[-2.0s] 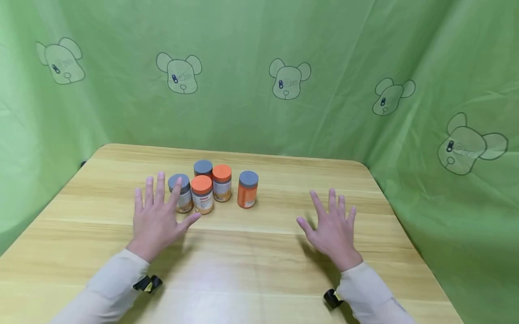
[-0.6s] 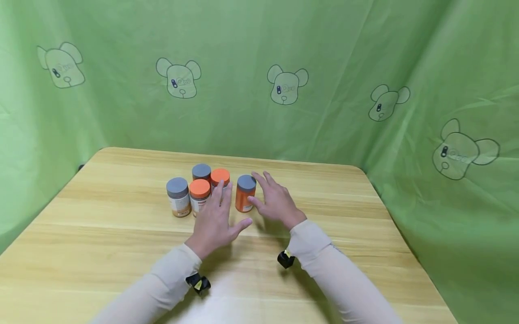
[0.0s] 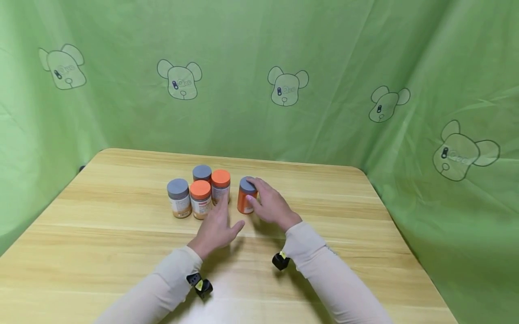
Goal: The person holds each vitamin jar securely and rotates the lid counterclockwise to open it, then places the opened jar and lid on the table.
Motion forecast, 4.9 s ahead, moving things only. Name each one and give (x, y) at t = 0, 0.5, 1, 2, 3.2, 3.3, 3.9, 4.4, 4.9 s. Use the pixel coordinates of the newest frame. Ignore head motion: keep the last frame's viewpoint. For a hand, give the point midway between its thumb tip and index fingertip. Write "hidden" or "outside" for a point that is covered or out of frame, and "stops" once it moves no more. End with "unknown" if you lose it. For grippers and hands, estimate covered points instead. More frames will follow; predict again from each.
orange vitamin jar: (245, 202) (253, 208) (249, 212) (248, 220) (247, 221) (247, 221) stops
gray lid with orange and white inside: (247, 184) (255, 191) (256, 194) (261, 210) (260, 211) (261, 211) (264, 210) stops
left hand: (248, 204) (251, 206) (256, 206) (263, 222) stops
right hand: (259, 186) (265, 191) (265, 192) (268, 206) (267, 207) (267, 207) (269, 203) (269, 207) (270, 208)

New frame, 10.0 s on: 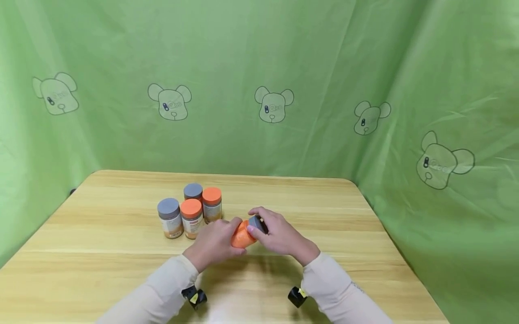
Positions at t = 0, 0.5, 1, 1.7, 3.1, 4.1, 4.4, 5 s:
gray lid with orange and white inside: (257, 225) (258, 225) (258, 226) (259, 224) (258, 223) (267, 219) (279, 220) (291, 229)
right hand: (261, 220) (261, 220) (260, 220) (261, 219) (263, 217) (271, 217) (283, 219) (302, 229)

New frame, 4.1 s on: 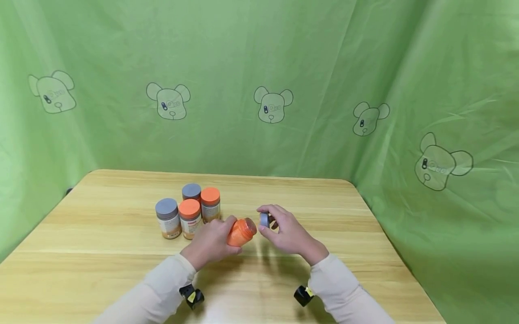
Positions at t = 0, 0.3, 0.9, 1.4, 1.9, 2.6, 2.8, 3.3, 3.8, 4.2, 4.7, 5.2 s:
orange vitamin jar: (240, 233) (238, 233) (236, 236) (233, 234) (223, 240) (223, 237) (225, 235) (230, 233) (236, 224) (239, 217) (241, 210) (240, 212)
gray lid with orange and white inside: (266, 220) (278, 220) (290, 230) (299, 233) (308, 236) (313, 238) stops
left hand: (252, 236) (251, 235) (251, 236) (249, 235) (241, 238) (239, 235) (240, 234) (245, 231) (252, 223) (253, 216) stops
right hand: (270, 218) (282, 219) (301, 230) (313, 238) (323, 242) stops

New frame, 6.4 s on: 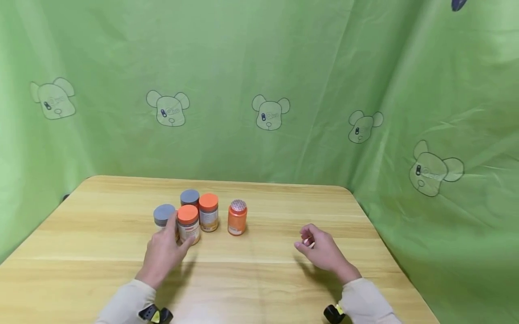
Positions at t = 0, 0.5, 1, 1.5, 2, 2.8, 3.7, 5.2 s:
gray vitamin jar with white label: (190, 231) (193, 236) (194, 236) (195, 237) (208, 241) (240, 249) (248, 252) (250, 252)
orange lid: (187, 213) (191, 218) (191, 218) (192, 220) (214, 227) (253, 241) (262, 243) (266, 242)
left hand: (199, 222) (205, 224) (204, 226) (208, 229) (226, 232) (257, 244) (267, 249) (268, 251)
right hand: (310, 238) (303, 240) (297, 238) (296, 238) (289, 237) (276, 237) (269, 241) (271, 241)

